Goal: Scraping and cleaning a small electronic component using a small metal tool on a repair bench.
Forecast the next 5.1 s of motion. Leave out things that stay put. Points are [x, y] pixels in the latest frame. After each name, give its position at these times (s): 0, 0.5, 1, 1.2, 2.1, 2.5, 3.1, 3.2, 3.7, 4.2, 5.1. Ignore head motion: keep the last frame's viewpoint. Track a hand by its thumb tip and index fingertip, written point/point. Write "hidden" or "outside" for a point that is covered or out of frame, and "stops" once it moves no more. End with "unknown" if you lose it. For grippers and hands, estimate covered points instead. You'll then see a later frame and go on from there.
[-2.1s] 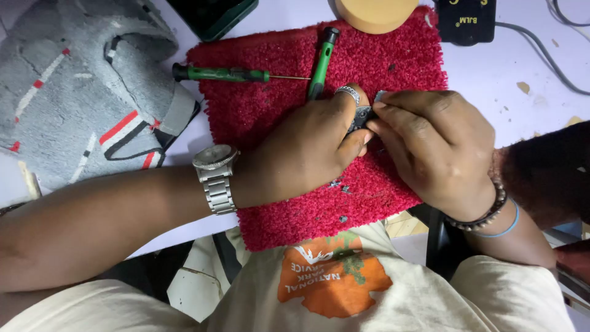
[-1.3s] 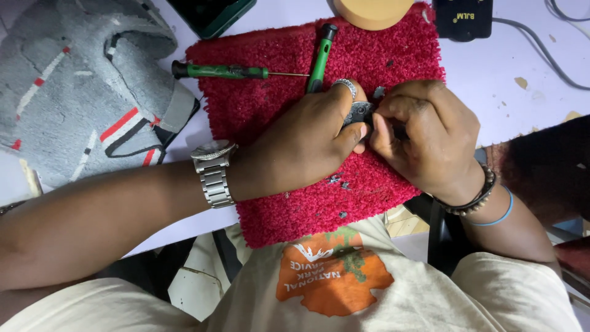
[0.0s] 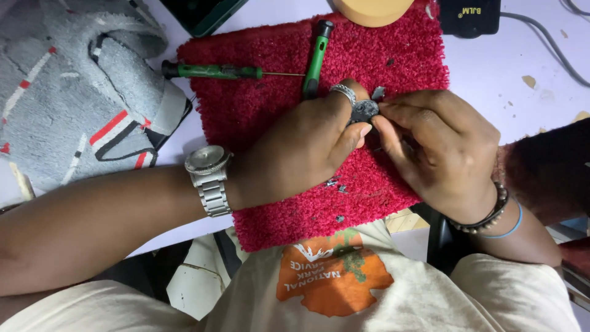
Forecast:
round dark gray electronic component: [363, 112] [367, 114] [364, 108] [358, 102] [375, 121] [370, 116] [358, 86] [358, 88] [355, 94] [412, 214] [447, 303]
left hand: [366, 127]/[365, 110] [364, 131]/[366, 114] [365, 124]/[363, 97] [363, 118]/[356, 100] [348, 137]/[378, 109] [374, 120]/[372, 116] [361, 92]/[378, 61] [361, 91]/[375, 59] [367, 101]/[390, 84] [391, 211]/[436, 184] [434, 289]/[514, 303]
right hand: [375, 119]/[385, 111] [375, 115]/[382, 111] [378, 106]/[381, 107] [388, 102]/[381, 102] [397, 104]/[400, 105] [395, 115]/[409, 117] [377, 133]/[384, 122] [371, 140]/[373, 122] [424, 125]/[415, 113] [411, 112]/[418, 59] [431, 204]/[445, 187]

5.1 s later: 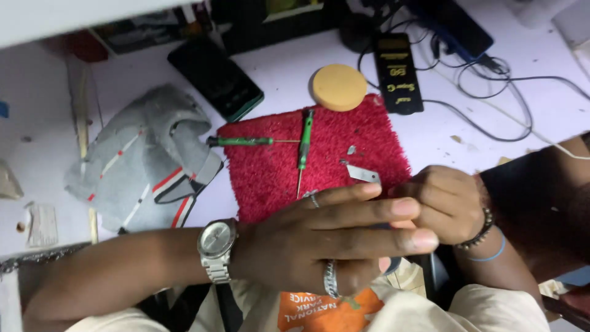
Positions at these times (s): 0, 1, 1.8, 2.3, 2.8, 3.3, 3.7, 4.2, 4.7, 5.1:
round dark gray electronic component: [391, 251] hidden [369, 135] [373, 139] [368, 143] [329, 136] [337, 151] [339, 146] [333, 141] [328, 148]
small flat metal blade: [363, 174] [363, 174] [363, 174] [364, 172] [365, 171] [366, 169] [371, 151] [370, 146] [357, 156] [351, 162]
left hand: [385, 248]/[421, 237] [353, 181]/[361, 162] [368, 284]/[423, 269] [382, 286]/[412, 282] [338, 154]/[330, 116] [341, 141]/[346, 118] [341, 150]/[351, 133] [345, 155]/[351, 126] [347, 156]/[344, 155] [343, 158]/[344, 161]
right hand: [392, 216]/[402, 206] [338, 199]/[343, 169] [353, 159]/[381, 110] [352, 165]/[416, 102] [352, 171]/[429, 104] [372, 185]/[384, 167] [377, 162]/[395, 157] [383, 148]/[391, 155] [366, 162]/[370, 166] [358, 177]/[374, 183]

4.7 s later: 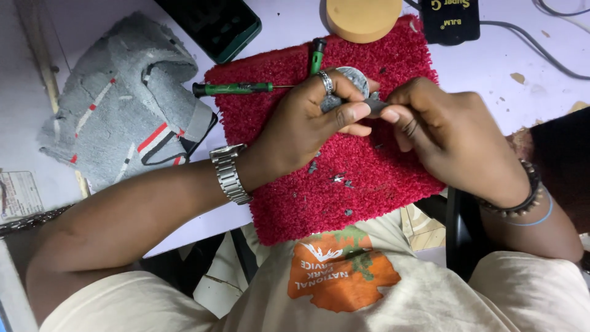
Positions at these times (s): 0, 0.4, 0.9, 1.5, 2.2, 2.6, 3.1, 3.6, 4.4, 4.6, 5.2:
round dark gray electronic component: [346, 89] [339, 98] [341, 90] [357, 92] [341, 76] [338, 79] [343, 87] [346, 90] [337, 114] [337, 117] [328, 114]
small flat metal blade: [377, 108] [372, 116] [400, 115] [406, 67] [380, 71] [374, 80] [371, 95] [369, 97] [371, 108] [369, 118] [353, 116]
left hand: [364, 109]/[360, 108] [359, 111]/[360, 114] [357, 103]/[355, 105] [354, 101]/[385, 58] [351, 94]/[352, 54] [344, 90]/[350, 63] [344, 98]/[356, 76] [345, 99]/[359, 79] [346, 85]/[347, 110] [341, 87]/[339, 112] [329, 81]/[330, 106]
right hand: [388, 116]/[394, 121] [376, 137]/[398, 144] [417, 134]/[412, 131] [425, 79]/[418, 67] [398, 77]/[391, 65] [392, 84]/[378, 78] [384, 98]/[383, 95] [382, 98]/[378, 103] [386, 108]/[386, 109] [384, 120]/[383, 126] [364, 119]/[362, 132]

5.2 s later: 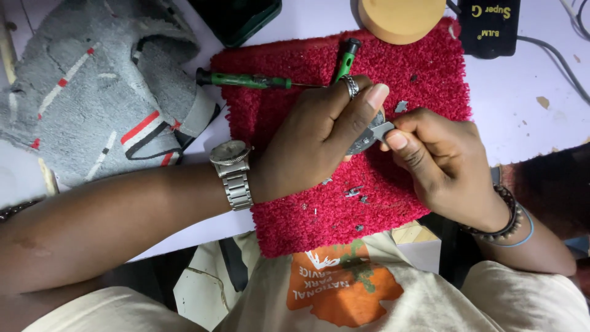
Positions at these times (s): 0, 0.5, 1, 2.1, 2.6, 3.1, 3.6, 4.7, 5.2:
small flat metal blade: [383, 131] [385, 128] [388, 131] [396, 134] [386, 129] stops
right hand: [395, 137]/[387, 148] [395, 131]/[386, 152] [398, 128]/[385, 152] [405, 144]/[407, 150] [394, 136]/[390, 148] [389, 134]/[384, 151] [394, 130]/[385, 154] [398, 129]/[387, 156] [396, 125]/[385, 151]

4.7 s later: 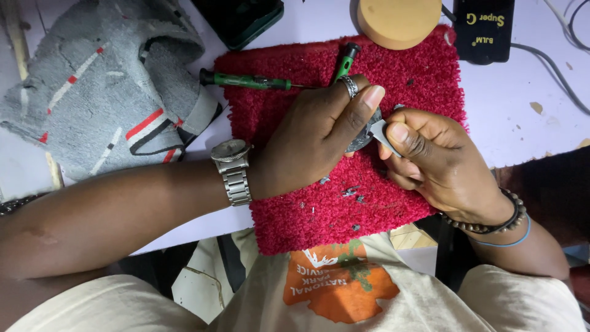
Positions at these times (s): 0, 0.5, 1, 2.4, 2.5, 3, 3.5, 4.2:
round dark gray electronic component: [365, 130] [361, 128] [365, 125] [372, 124] [378, 115] [390, 123] stops
small flat metal blade: [382, 134] [381, 130] [388, 125] [404, 116] stops
left hand: [376, 97]/[365, 118] [369, 92]/[360, 116] [372, 90]/[360, 113] [378, 96]/[372, 114] [385, 108]/[387, 107] [397, 160]/[410, 100] [394, 152]/[410, 112] [393, 143]/[409, 114]
right hand: [393, 129]/[383, 156] [391, 125]/[381, 151] [396, 130]/[394, 144] [392, 137]/[414, 77] [391, 134]/[410, 92] [401, 121]/[420, 123] [402, 130]/[417, 127] [405, 131]/[423, 125]

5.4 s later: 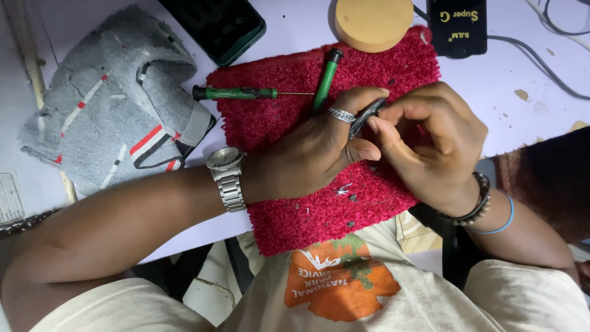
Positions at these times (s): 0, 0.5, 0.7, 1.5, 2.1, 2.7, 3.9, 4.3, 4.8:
round dark gray electronic component: [366, 118] [369, 124] [370, 124] [359, 99] [366, 118] [369, 123] [372, 116] [356, 98] [345, 95]
left hand: [370, 146]/[381, 95] [373, 153]/[383, 106] [374, 153]/[385, 108] [351, 99]/[372, 88] [372, 153]/[384, 87] [377, 149]/[395, 102] [374, 139]/[392, 102] [355, 105]/[380, 80] [346, 90]/[372, 75]
right hand: [376, 116]/[389, 113] [375, 117]/[390, 120] [373, 121]/[389, 125] [375, 141]/[368, 135] [374, 120]/[382, 114] [365, 133]/[387, 132] [406, 170]/[413, 174] [374, 163]/[403, 152] [389, 149]/[389, 150]

